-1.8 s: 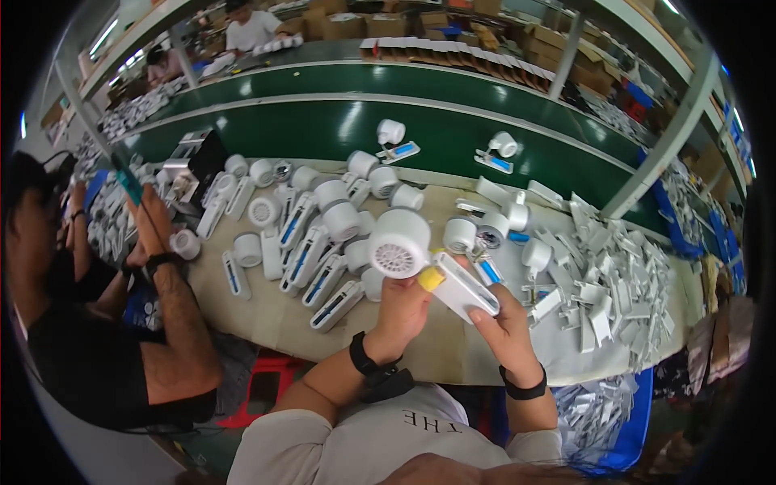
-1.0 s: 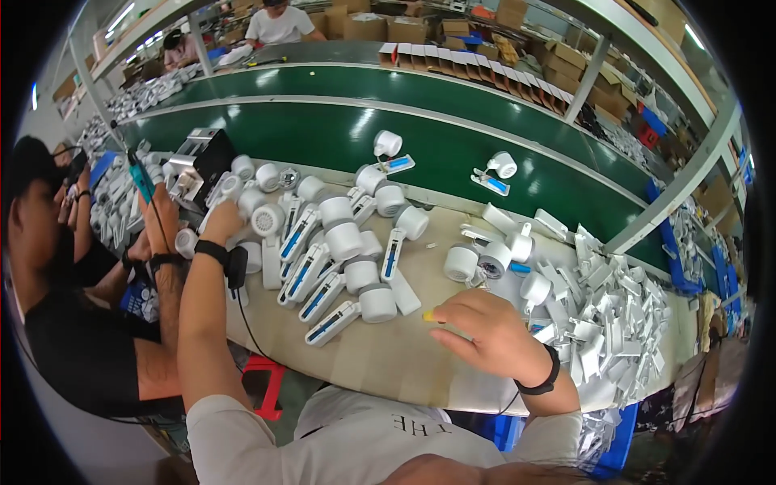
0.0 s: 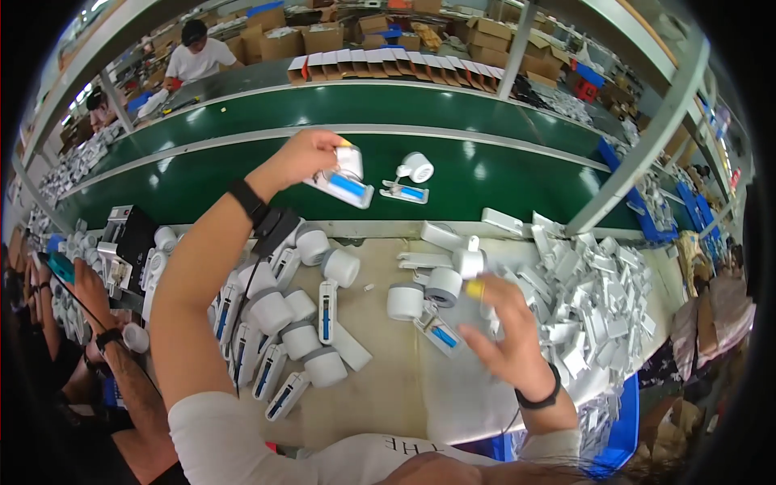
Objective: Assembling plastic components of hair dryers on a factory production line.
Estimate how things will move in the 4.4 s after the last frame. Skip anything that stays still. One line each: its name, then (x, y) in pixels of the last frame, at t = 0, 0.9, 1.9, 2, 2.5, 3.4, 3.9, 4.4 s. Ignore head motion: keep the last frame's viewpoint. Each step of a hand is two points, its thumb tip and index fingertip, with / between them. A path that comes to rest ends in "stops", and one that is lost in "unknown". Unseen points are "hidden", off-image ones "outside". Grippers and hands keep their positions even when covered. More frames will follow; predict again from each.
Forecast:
white handheld dryer with blue battery: (344, 173) (456, 386) (456, 390) (453, 402) (436, 411) (406, 347) (389, 350) (362, 387)
white plastic handle cover: hidden hidden hidden hidden hidden (442, 368) (419, 367) (436, 391)
left hand: (332, 163)/(346, 151) (427, 380)/(436, 369) (426, 403)/(423, 382) (423, 416)/(422, 394) (423, 418)/(424, 413) (407, 349)/(414, 332) (404, 350)/(403, 327) (401, 383)/(402, 347)
right hand: (465, 331)/(474, 290) (486, 371)/(496, 359) (477, 407)/(465, 373) (469, 413)/(454, 383) (484, 398)/(480, 375) (442, 381)/(455, 344) (416, 370)/(433, 339) (450, 408)/(455, 381)

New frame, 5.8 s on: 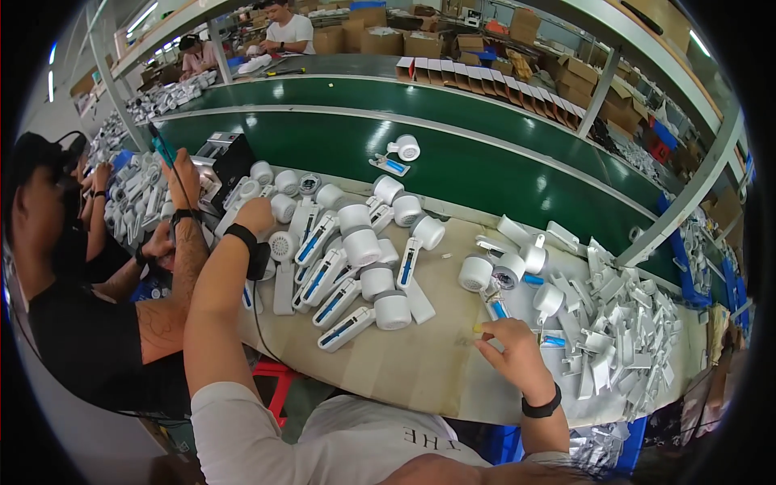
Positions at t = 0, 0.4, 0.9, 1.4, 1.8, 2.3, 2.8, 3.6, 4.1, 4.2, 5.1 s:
white handheld dryer with blue battery: (400, 155) (400, 155) (406, 151) (529, 328) (510, 341) (503, 343) (511, 338) (511, 338) (511, 343) (511, 344) (497, 310)
left hand: (270, 212)/(267, 209) (356, 157)/(353, 156) (378, 145)/(379, 146) (511, 303)/(516, 294) (486, 336)/(501, 320) (471, 311)/(487, 317) (476, 336)/(494, 309) (489, 336)/(490, 333) (484, 359)/(488, 335) (482, 361)/(485, 338) (485, 320)/(494, 307)
right hand: (482, 344)/(486, 330) (484, 356)/(488, 346) (486, 337)/(490, 323) (514, 348)/(539, 294) (506, 354)/(555, 323) (508, 357)/(543, 323) (510, 365)/(547, 313) (517, 362)/(550, 314) (522, 367)/(532, 314) (520, 366)/(529, 314) (497, 338)/(509, 332)

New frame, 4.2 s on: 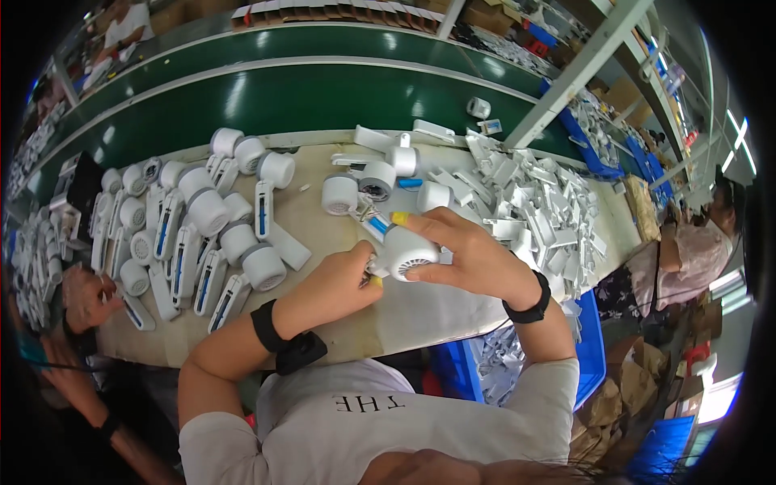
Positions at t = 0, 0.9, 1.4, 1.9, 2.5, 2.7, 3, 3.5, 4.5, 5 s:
white handheld dryer with blue battery: (398, 257) (348, 227) (355, 227) (336, 223) (327, 219) (327, 218) (335, 229) (337, 244) (303, 250) (139, 178)
white plastic handle cover: hidden hidden hidden (499, 252) (413, 281) (416, 281) (424, 272) (378, 258) (362, 287) hidden
left hand: (377, 286)/(370, 260) (358, 241)/(364, 224) (358, 239)/(365, 220) (332, 233)/(341, 213) (328, 230)/(337, 217) (330, 229)/(336, 212) (344, 243)/(347, 220) (345, 253)/(343, 231) (329, 264)/(330, 223) (129, 193)/(122, 179)
right hand: (419, 278)/(405, 218) (381, 256)/(391, 245) (395, 262)/(411, 253) (485, 258)/(501, 239) (443, 315)/(426, 303) (435, 311)/(433, 282) (421, 292)/(436, 254) (389, 277)/(381, 238) (366, 321)/(399, 294) (412, 157)/(414, 156)

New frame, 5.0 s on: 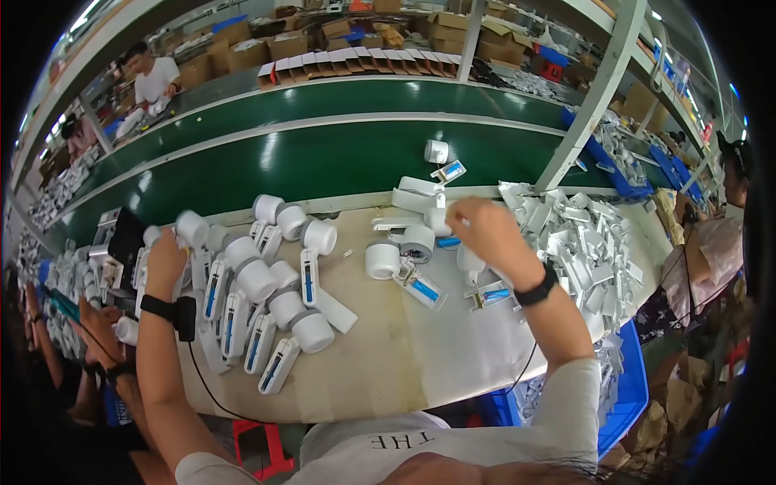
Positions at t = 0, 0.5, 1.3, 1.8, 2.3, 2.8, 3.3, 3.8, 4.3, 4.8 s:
white handheld dryer with blue battery: (186, 236) (184, 251) (181, 289) (181, 289) hidden hidden hidden hidden hidden hidden
white handheld dryer with blue battery: (441, 159) (432, 162) (404, 271) (399, 307) (427, 297) (426, 298) (435, 315) (426, 313) (359, 274) (360, 275)
white plastic handle cover: hidden hidden hidden hidden hidden hidden hidden hidden (408, 172) (451, 317)
left hand: (176, 248)/(168, 235) (194, 264)/(185, 219) (374, 278)/(385, 265) (356, 282)/(387, 292) (404, 319)/(408, 314) (407, 320)/(402, 311) (421, 339)/(411, 320) (420, 330)/(427, 329) (362, 286)/(378, 278) (368, 286)/(376, 269)
right hand: (455, 222)/(456, 221) (449, 182)/(448, 170) (396, 309)/(415, 288) (420, 326)/(430, 259) (457, 303)/(453, 258) (459, 300)/(448, 267) (454, 332)/(435, 287) (441, 234)/(426, 228) (420, 178)/(413, 174) (478, 339)/(465, 336)

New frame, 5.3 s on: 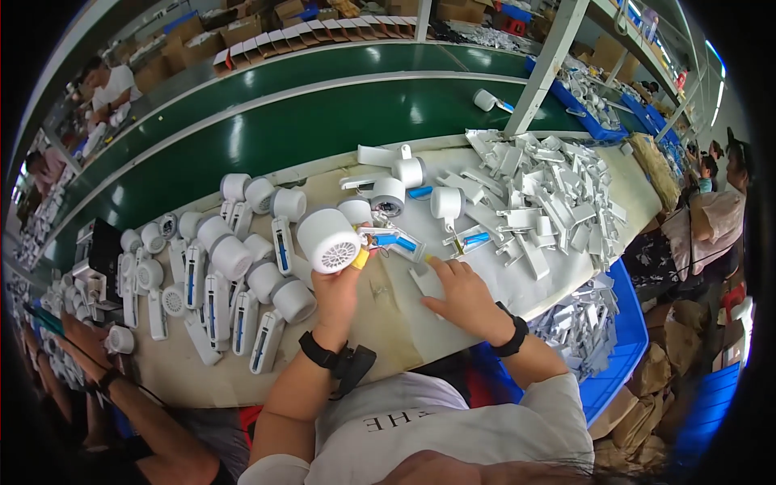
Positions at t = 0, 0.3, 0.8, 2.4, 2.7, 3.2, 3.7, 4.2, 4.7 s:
white handheld dryer with blue battery: (349, 241) (345, 241) (335, 243) (134, 239) (162, 250) hidden hidden hidden hidden
white handheld dryer with blue battery: (490, 102) (490, 102) (490, 102) (490, 102) (456, 102) (447, 85) (395, 155) (395, 235) (390, 233)
white plastic handle cover: (427, 281) (401, 271) (381, 259) hidden hidden hidden hidden hidden hidden
left hand: (362, 252)/(357, 231) (353, 250)/(355, 232) (346, 249)/(344, 234) (143, 257)/(133, 248) (156, 268)/(146, 255) (188, 232)/(196, 184) (406, 218)/(362, 169) (375, 251)/(388, 241) (385, 258)/(384, 247)
right hand: (435, 288)/(435, 261) (410, 283)/(407, 255) (389, 278)/(382, 232) (450, 158)/(449, 145) (479, 114)/(473, 102) (443, 94)/(454, 73) (405, 153)/(408, 125) (430, 236)/(413, 180) (417, 244)/(407, 183)

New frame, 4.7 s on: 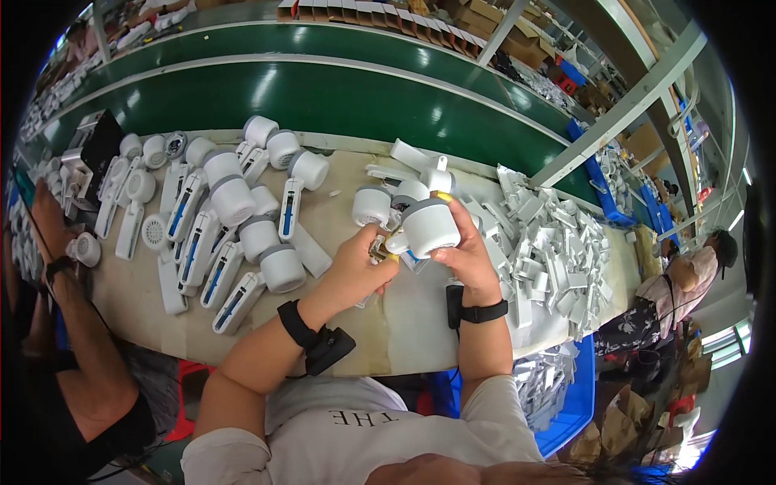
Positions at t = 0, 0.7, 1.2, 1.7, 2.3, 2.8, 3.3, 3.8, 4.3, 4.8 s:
white handheld dryer with blue battery: (412, 236) (415, 245) (408, 242) (421, 239) (384, 221) (371, 211) (375, 222) stops
white plastic handle cover: hidden hidden hidden hidden (514, 284) (407, 266) (417, 264) (416, 269) (402, 262) (401, 266)
left hand: (391, 258)/(393, 247) (393, 258)/(399, 249) (398, 275)/(392, 247) (398, 256)/(403, 255) (382, 235)/(391, 222) (367, 227)/(379, 211) (374, 238)/(386, 219) (374, 239)/(383, 217) stops
right hand: (431, 256)/(439, 194) (442, 260)/(443, 195) (421, 265)/(425, 202) (448, 241)/(448, 208) (492, 301)/(503, 268) (390, 275)/(409, 227) (391, 280)/(416, 230) (389, 283)/(413, 235) (387, 281)/(406, 225) (388, 278)/(410, 223)

